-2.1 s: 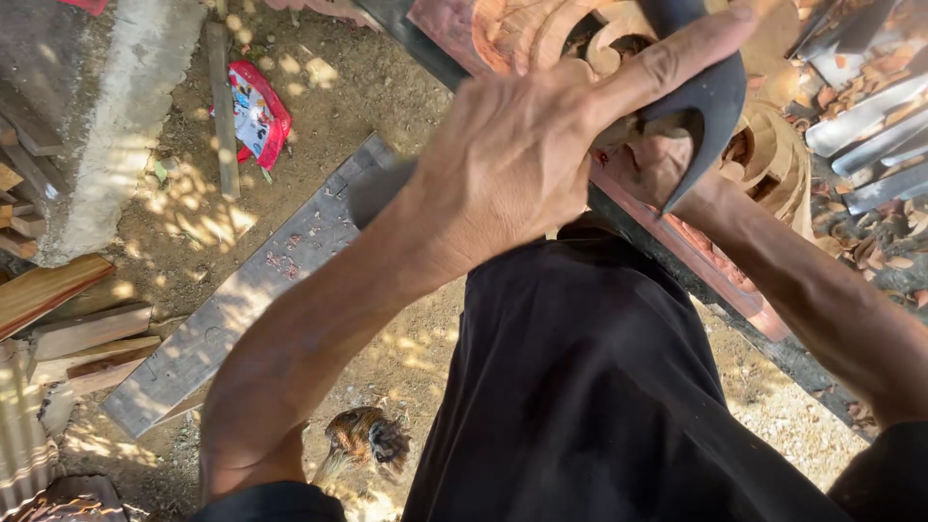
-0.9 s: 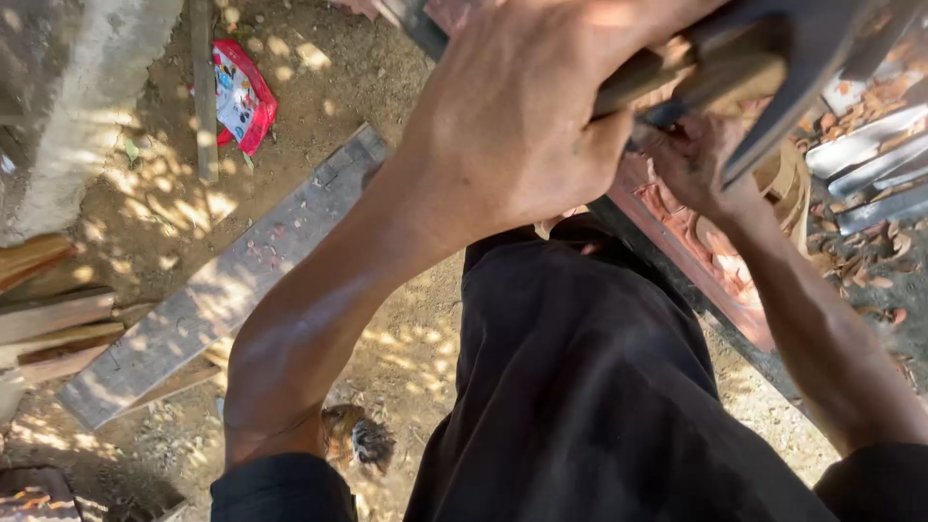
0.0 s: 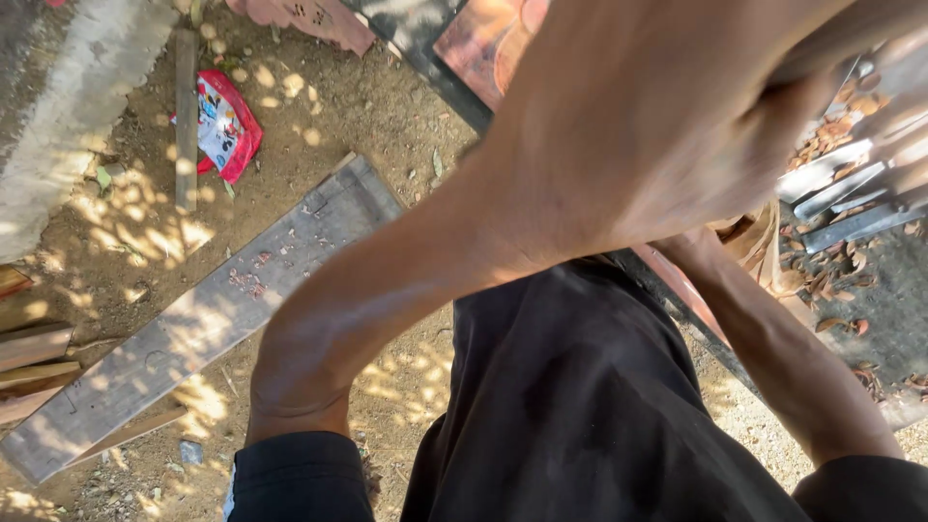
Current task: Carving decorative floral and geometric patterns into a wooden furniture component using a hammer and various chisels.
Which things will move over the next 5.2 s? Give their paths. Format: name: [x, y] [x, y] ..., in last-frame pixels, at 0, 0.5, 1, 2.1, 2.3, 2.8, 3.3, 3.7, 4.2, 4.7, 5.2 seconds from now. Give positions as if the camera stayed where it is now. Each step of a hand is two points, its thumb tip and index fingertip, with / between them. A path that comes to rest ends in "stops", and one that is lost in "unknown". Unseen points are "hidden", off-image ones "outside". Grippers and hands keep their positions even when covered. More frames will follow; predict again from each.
claw hammer: [848, 36] [643, 131] [596, 110] [685, 124] [579, 125] [442, 265] [493, 350] [529, 390] [648, 372] [521, 387] [533, 407]
wide flat chisel with wooden handle: [680, 148] [685, 163] hidden [680, 191] [664, 96] [690, 23] [624, 271] [621, 265] [643, 252] [578, 229] [582, 260]
left hand: [711, 69]/[826, 14] [609, 131]/[690, 83] [535, 137]/[615, 38] [648, 133]/[744, 57] [531, 155]/[591, 65] [469, 287]/[408, 218] [512, 336]/[501, 340] [556, 371]/[535, 372] [629, 330]/[627, 343] [539, 356]/[532, 376] [536, 355]/[532, 377]
right hand: [610, 186]/[627, 173] [587, 230]/[611, 227] [610, 150]/[609, 131] [616, 154]/[606, 142] [613, 164]/[604, 157] [641, 65]/[640, 58] [600, 274]/[609, 252] [592, 229]/[610, 229] [610, 217]/[627, 228] [563, 234]/[582, 219] [556, 226]/[582, 226]

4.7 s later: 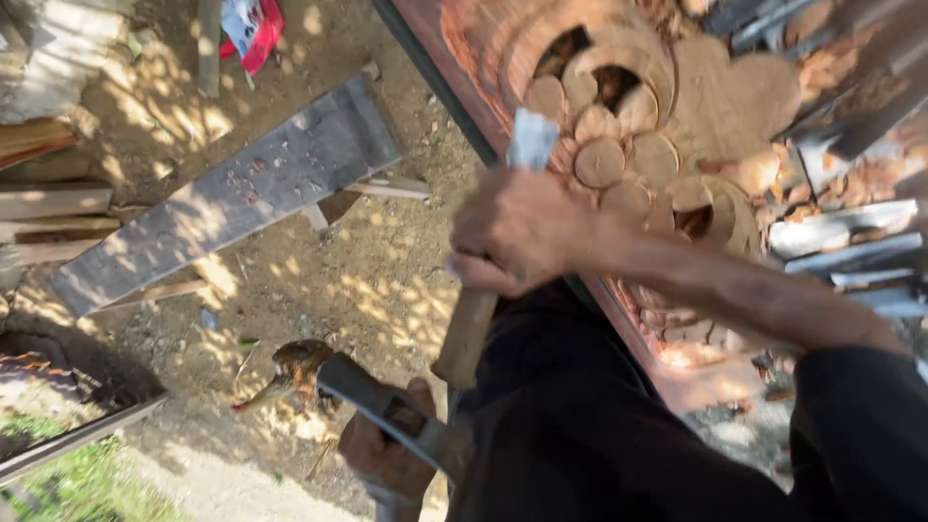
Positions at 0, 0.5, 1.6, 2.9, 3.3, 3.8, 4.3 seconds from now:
claw hammer: [394, 421] [397, 447] [466, 399] [440, 378] [420, 328] [375, 269] [336, 230]
wide flat chisel with wooden handle: [486, 276] [498, 301] [516, 299] [491, 286] [573, 257] [527, 276] [685, 207]
left hand: [426, 391]/[413, 410] [422, 390]/[410, 413] [492, 381]/[453, 371] [473, 367]/[441, 349] [443, 325]/[430, 320] [398, 275]/[393, 258] [356, 252]/[341, 239]
right hand: [462, 280]/[497, 263] [478, 257]/[514, 259] [487, 273]/[518, 270] [481, 243]/[501, 248] [562, 239]/[610, 168] [486, 285]/[574, 183] [582, 237]/[586, 241]

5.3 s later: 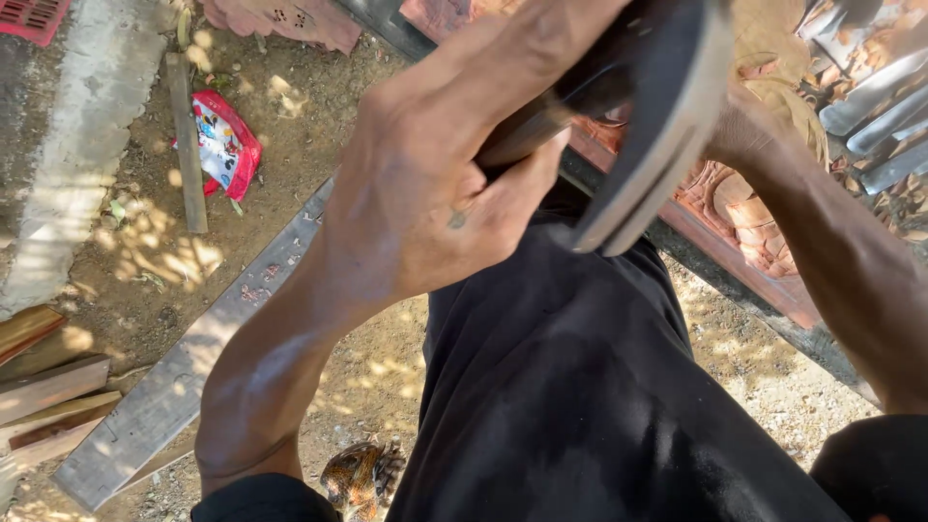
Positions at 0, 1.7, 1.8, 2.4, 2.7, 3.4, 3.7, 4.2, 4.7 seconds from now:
claw hammer: [609, 94] [756, 25] [748, 31] [706, 63] [747, 51] [698, 40] [683, 37] [492, 57] outside
wide flat chisel with wooden handle: hidden hidden hidden hidden hidden hidden hidden [715, 149] [793, 241]
left hand: [515, 136]/[569, 27] [688, 69]/outside unknown
right hand: [647, 121]/[653, 109] [648, 125]/[653, 76] [645, 136]/[651, 93] [623, 211]/[636, 201] [636, 117]/[643, 77] [641, 157]/[629, 120] [629, 150]/[617, 110] [636, 230]/[636, 218] [701, 246]/[715, 238]

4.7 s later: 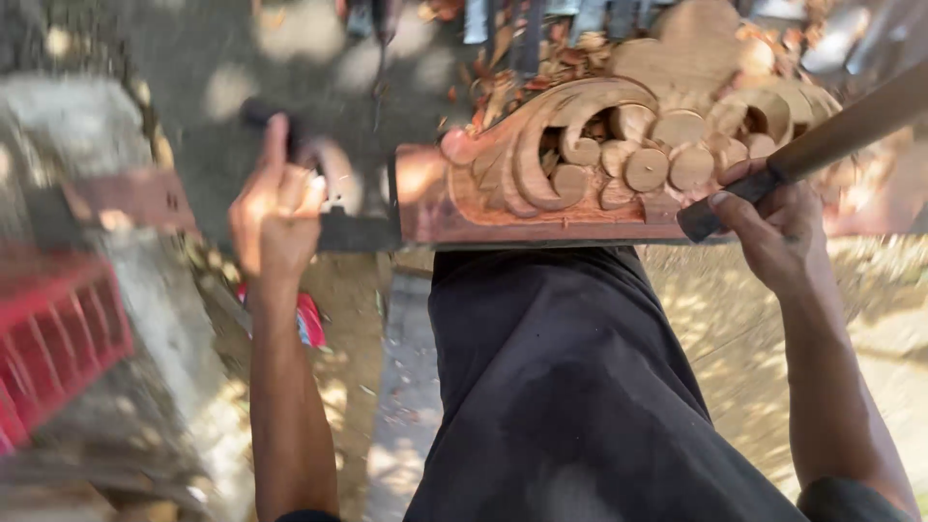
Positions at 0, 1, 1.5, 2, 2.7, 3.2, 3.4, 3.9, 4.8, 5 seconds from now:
claw hammer: [297, 149] [222, 153] [282, 222] [211, 203] [248, 151] [274, 122] [571, 72] [684, 251] [187, 169] [182, 177]
wide flat chisel with wooden handle: [805, 157] outside hidden hidden hidden hidden hidden hidden hidden hidden
gouge with dark wooden handle: hidden outside hidden hidden [684, 218] [638, 184] [604, 189] [603, 168] [602, 124] [680, 122]
left hand: [322, 182]/[282, 123] [258, 177]/[206, 124] [287, 231]/[270, 207] [362, 18]/outside [265, 183]/[222, 128] [314, 181]/[279, 82] [466, 176]/outside [534, 240]/[685, 252] [220, 195]/[163, 144] [212, 199]/[151, 150]
right hand: [718, 203]/[727, 186] outside outside unknown

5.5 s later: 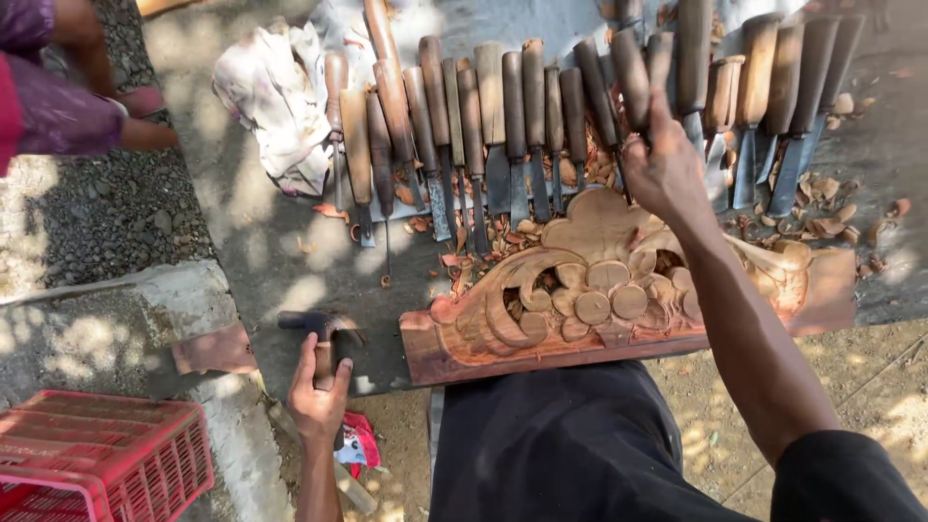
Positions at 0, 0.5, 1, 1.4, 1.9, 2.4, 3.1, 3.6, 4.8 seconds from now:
claw hammer: [323, 351] [320, 319] [310, 300] [301, 323] [311, 314] [317, 302] [315, 302] [332, 300] [480, 259]
gouge with dark wooden handle: [635, 94] [651, 112] [651, 112] [651, 112] [651, 112] hidden hidden hidden hidden
long chisel with brown handle: [802, 116] [802, 116] [802, 116] [802, 116] [787, 176] [637, 281] [632, 269] [630, 272] hidden
left hand: [346, 360]/[312, 334] [341, 334]/[309, 303] [331, 318]/[300, 285] [322, 340]/[291, 309] [326, 330]/[296, 301] [335, 316]/[303, 290] [327, 324]/[291, 272] [357, 311]/[319, 260] [605, 279]/[640, 252]
right hand: [644, 142]/[662, 90] [694, 255]/[721, 221] [700, 257]/[743, 225] [744, 179]/[758, 155] [789, 175]/[788, 182] [566, 288]/[578, 282] [560, 265]/[569, 263] [565, 262]/[571, 258] [576, 251]/[576, 257]

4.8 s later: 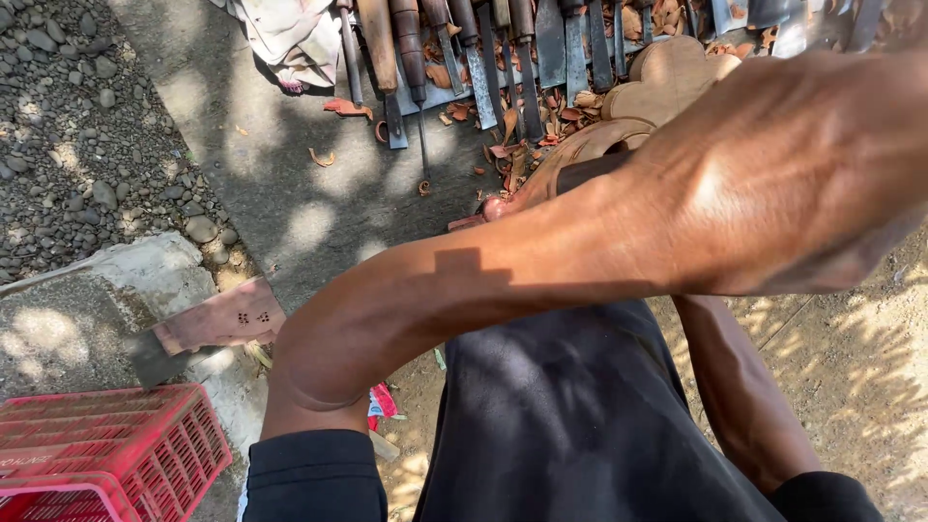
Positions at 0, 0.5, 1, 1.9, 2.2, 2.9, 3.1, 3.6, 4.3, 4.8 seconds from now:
claw hammer: [594, 174] [646, 91] [796, 111] [513, 129] [513, 116] [822, 109] [530, 114] [828, 143] [803, 160] [439, 180]
left hand: [819, 173]/outside [856, 122]/[853, 115] [737, 100]/[861, 68] [770, 57]/outside [759, 58]/outside [768, 99]/[872, 39] [850, 91]/outside [859, 162]/outside [733, 107]/[868, 67] [454, 229]/[422, 140]
right hand: [657, 144]/[653, 152] [655, 155]/[654, 164] [639, 150]/[637, 161] [648, 157]/[648, 174] [643, 151]/[643, 168] [657, 146]/[657, 169] [659, 145]/[660, 170] [661, 142]/[661, 170] [687, 53]/[681, 100] [656, 71]/[651, 108]

